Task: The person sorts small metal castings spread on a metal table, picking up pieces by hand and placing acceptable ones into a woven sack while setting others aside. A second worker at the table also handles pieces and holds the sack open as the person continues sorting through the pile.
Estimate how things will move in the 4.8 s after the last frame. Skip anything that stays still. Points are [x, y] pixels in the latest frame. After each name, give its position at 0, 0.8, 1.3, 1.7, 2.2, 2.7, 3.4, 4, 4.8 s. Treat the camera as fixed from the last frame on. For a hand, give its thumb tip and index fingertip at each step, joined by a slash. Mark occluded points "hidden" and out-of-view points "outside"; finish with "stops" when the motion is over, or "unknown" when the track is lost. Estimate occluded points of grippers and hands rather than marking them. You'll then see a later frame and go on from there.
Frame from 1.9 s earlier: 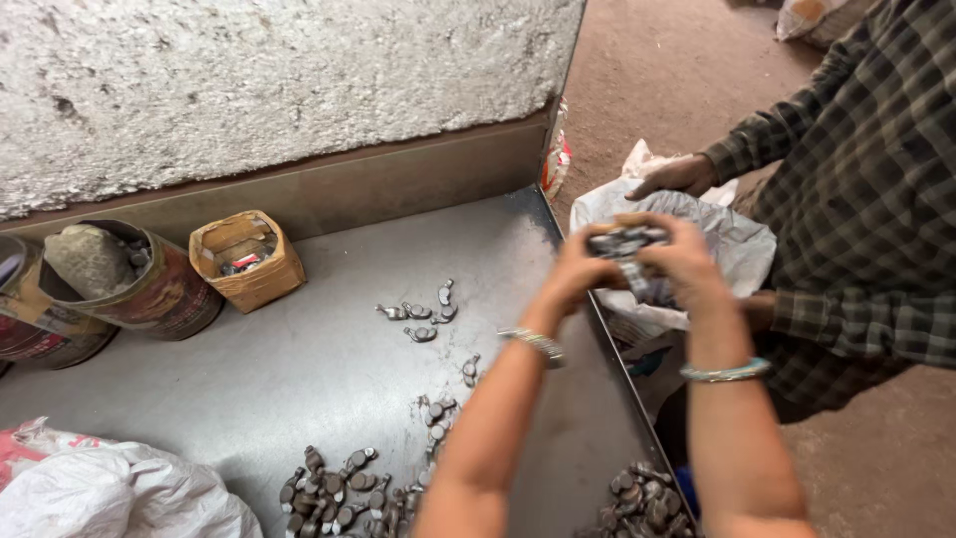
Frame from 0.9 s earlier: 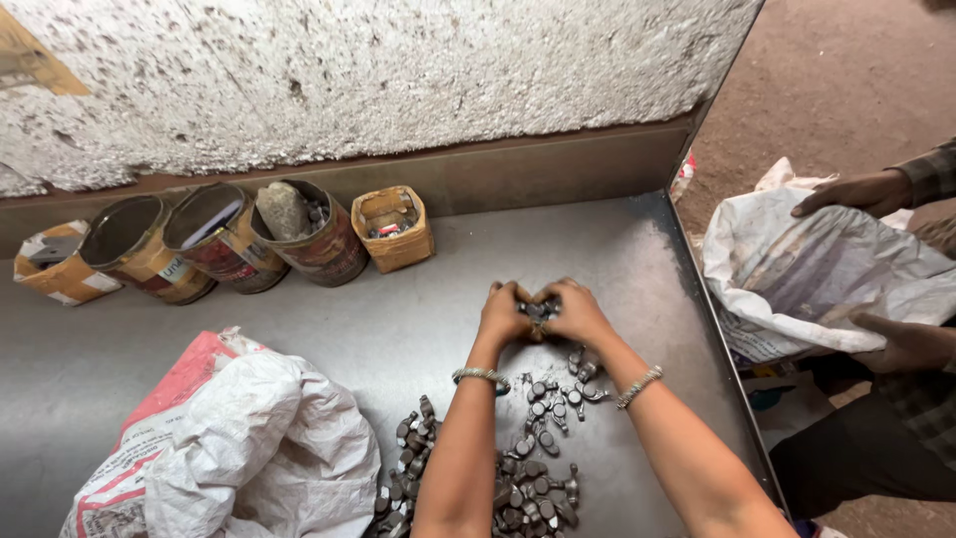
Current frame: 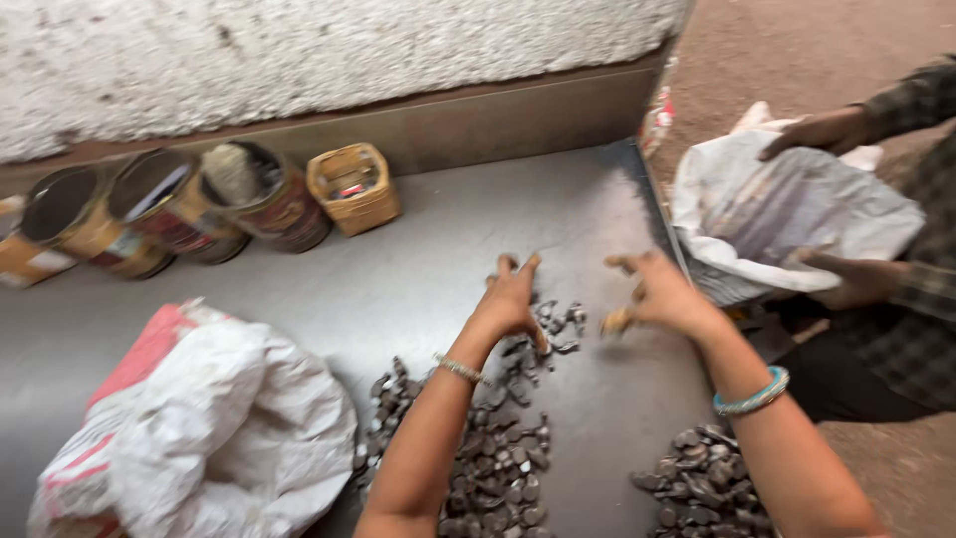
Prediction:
handful of metal castings: [553, 329] [528, 309] [576, 318] [716, 238] hidden hidden hidden hidden hidden
small bunch of metal castings: hidden hidden hidden [549, 311] [549, 311] [555, 327] [565, 364] [773, 246] hidden
left hand: [547, 339]/[546, 252] [532, 338]/[516, 287] [592, 279]/[570, 257] [513, 393]/[491, 366] [496, 388]/[494, 379] [510, 359]/[491, 342] [510, 344]/[494, 341] [506, 403]/[495, 381] outside/[355, 491]
right hand: [611, 324]/[615, 253] [520, 324]/[503, 286] [565, 258]/[544, 247] [729, 187]/[715, 177] [625, 220]/[641, 193] [528, 310]/[533, 297] [546, 349]/[556, 341] [746, 224]/[783, 204] outside/[534, 486]

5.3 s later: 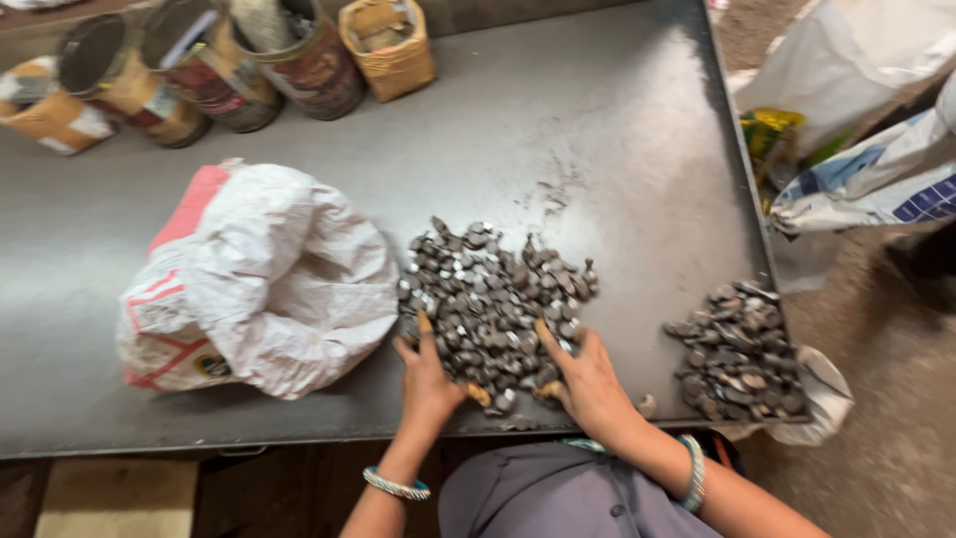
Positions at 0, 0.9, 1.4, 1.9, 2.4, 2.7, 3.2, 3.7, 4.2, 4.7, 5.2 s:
white and red woven sack: [261, 281] [261, 281] [261, 281] [248, 270] [613, 113] [628, 91] [590, 71] [606, 47] [594, 81] stops
large pile of metal castings: [496, 311] [498, 270] stops
small metal casting: hidden [607, 272] [607, 272] [607, 272] [607, 272] [607, 272] [607, 272] [607, 272] [607, 260] [608, 329] [608, 324]
left hand: [472, 385]/[416, 309] [489, 414]/[487, 386] [494, 335]/[474, 334] [306, 290]/[237, 322] [564, 160]/[523, 110] [593, 136]/[547, 77] [505, 71]/[457, 41] [542, 107]/[473, 71] [550, 159]/[466, 106] [539, 221]/[524, 187] [538, 249]/[539, 225]
right hand: [556, 390]/[541, 323] [620, 394]/[617, 370] [620, 371]/[613, 342] [614, 367]/[606, 334] [679, 247]/[693, 207] [601, 166]/[609, 136] [558, 128]/[558, 117] outside [603, 276]/[601, 238] [622, 353]/[619, 327] [623, 338]/[628, 312]

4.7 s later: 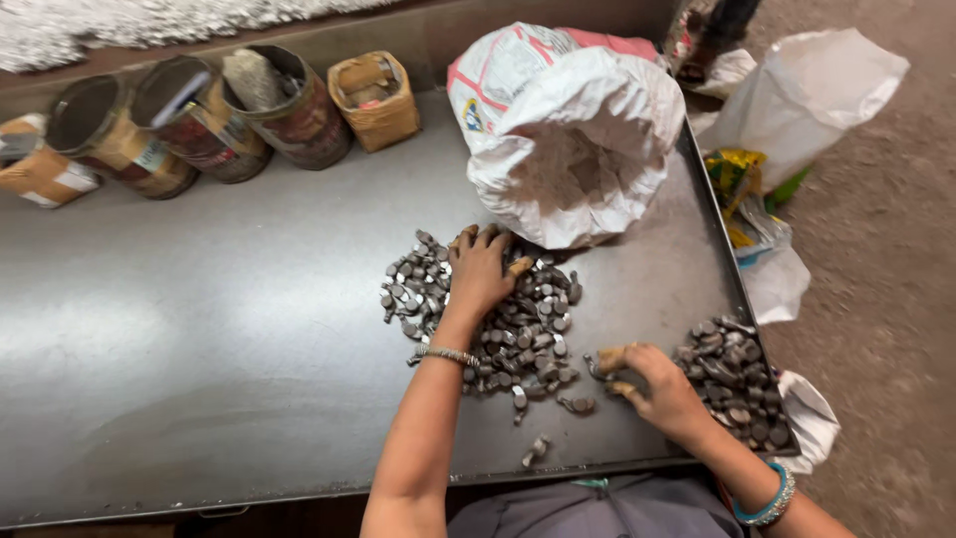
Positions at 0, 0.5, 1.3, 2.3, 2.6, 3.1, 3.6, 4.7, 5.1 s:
small metal casting: [597, 368] [597, 362] [621, 357] [604, 334] [613, 359] [597, 380] hidden hidden hidden
small bunch of metal castings: hidden hidden hidden hidden hidden hidden hidden [551, 396] [504, 392]
left hand: [525, 263]/[509, 231] [525, 290]/[524, 266] [536, 229]/[469, 210] [532, 311]/[485, 266] [545, 438]/[507, 373] [536, 423]/[504, 360] [527, 393]/[506, 335] [573, 391]/[570, 369] [487, 403]/[480, 381]
right hand: [612, 391]/[608, 365] [612, 375]/[615, 348] [633, 357]/[603, 349] [615, 338]/[621, 305] [628, 368]/[635, 329] [610, 376]/[605, 368] [587, 367]/[585, 338] [605, 388]/[602, 378] [577, 384]/[564, 356]

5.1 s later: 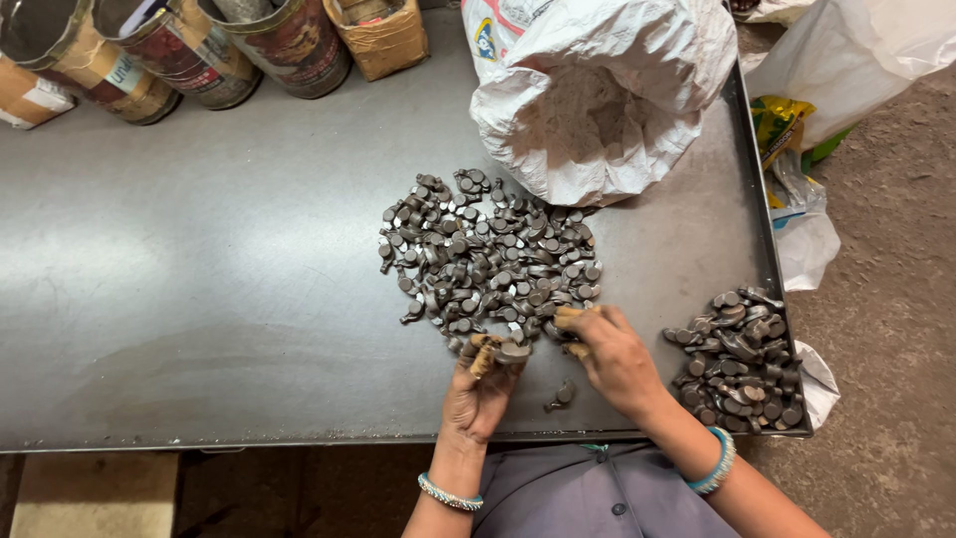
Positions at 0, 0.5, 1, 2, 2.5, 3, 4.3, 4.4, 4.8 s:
small metal casting: [565, 332] [610, 335] [617, 354] [940, 395] hidden hidden hidden hidden hidden
small bunch of metal castings: [505, 353] [540, 358] [574, 363] [502, 342] [494, 344] [513, 350] [532, 351] [529, 350] [559, 355]
left hand: [487, 363]/[481, 340] [529, 340]/[533, 330] [597, 354]/[592, 344] [512, 338]/[514, 323] [518, 336]/[514, 320] [535, 352]/[523, 308] [536, 330]/[543, 323] [548, 339]/[547, 325] [584, 342]/[581, 333]
right hand: [583, 350]/[571, 322] [626, 334]/[630, 313] [644, 342]/[630, 329] outside [624, 344]/[620, 311] [606, 364]/[603, 325] [616, 326]/[605, 302] [618, 324]/[615, 305] [621, 342]/[612, 328]

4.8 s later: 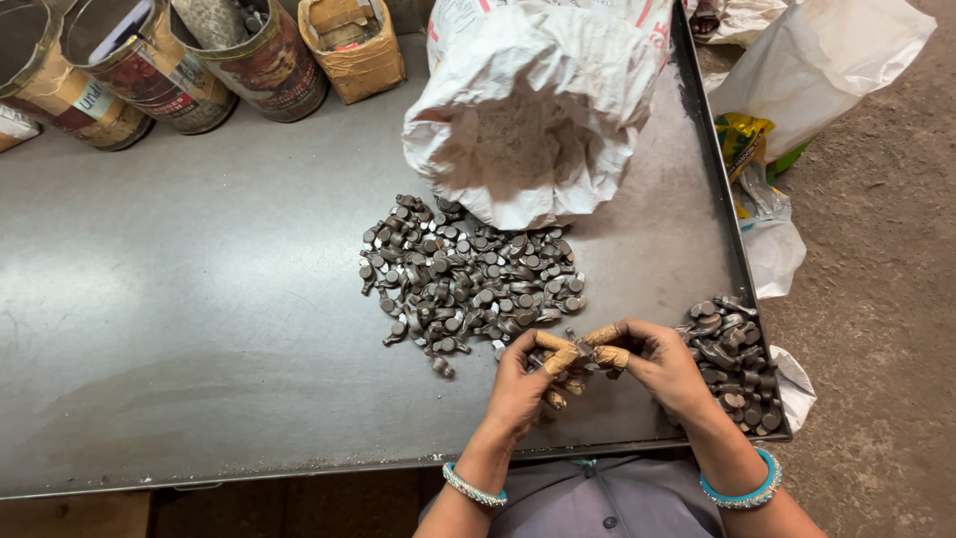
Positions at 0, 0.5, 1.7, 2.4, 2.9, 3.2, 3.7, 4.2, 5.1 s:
small bunch of metal castings: [544, 371] [545, 368] [448, 294] [491, 373] [537, 361] [533, 361] [528, 375] [520, 375] [517, 373]
small metal casting: [584, 351] [584, 355] [913, 379] hidden hidden hidden hidden hidden hidden
small metal casting: hidden hidden hidden [573, 358] [611, 333] [632, 340] hidden hidden hidden
left hand: [567, 357]/[564, 347] [567, 354]/[566, 340] [491, 293]/[482, 266] [516, 383]/[498, 349] [549, 368]/[541, 340] [545, 365]/[534, 341] [509, 341]/[540, 356] [512, 343]/[535, 353] [532, 361]/[537, 345]
right hand: [604, 355]/[595, 341] [619, 363]/[608, 341] [915, 361]/[930, 364] [591, 371]/[575, 342] [625, 340]/[612, 314] [647, 338]/[621, 325] [596, 354]/[575, 323] [598, 340]/[590, 319] [604, 364]/[599, 334]

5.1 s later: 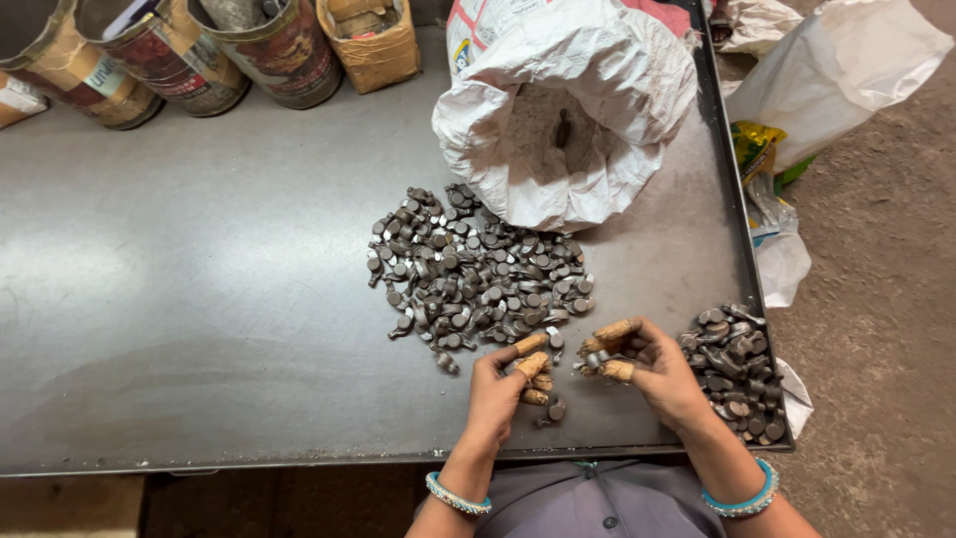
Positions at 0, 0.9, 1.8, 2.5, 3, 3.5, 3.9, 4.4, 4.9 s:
white and red woven sack: [565, 106] [565, 106] [565, 106] [596, 15] [595, 56] stops
small bunch of metal castings: [521, 372] [513, 375] [543, 183] [559, 126] [572, 84] stops
small metal casting: hidden [574, 351] [619, 306] [629, 346] [743, 314] [917, 405] hidden hidden hidden
small metal casting: hidden hidden hidden hidden hidden hidden hidden [587, 337] [636, 345]
left hand: [537, 361]/[542, 345] [508, 338]/[526, 341] [548, 168]/[533, 150] [630, 108]/[661, 57] [638, 222]/[638, 157] [519, 337]/[514, 306] [540, 341]/[534, 308] [543, 356]/[530, 304] [563, 354]/[553, 321]
right hand: [609, 367]/[605, 336] [596, 359]/[579, 333] [638, 302]/[614, 287] [643, 348]/[628, 333] [745, 320]/[747, 301] [946, 398]/outside [745, 315]/[758, 302] [598, 349]/[594, 323] [653, 347]/[625, 334]

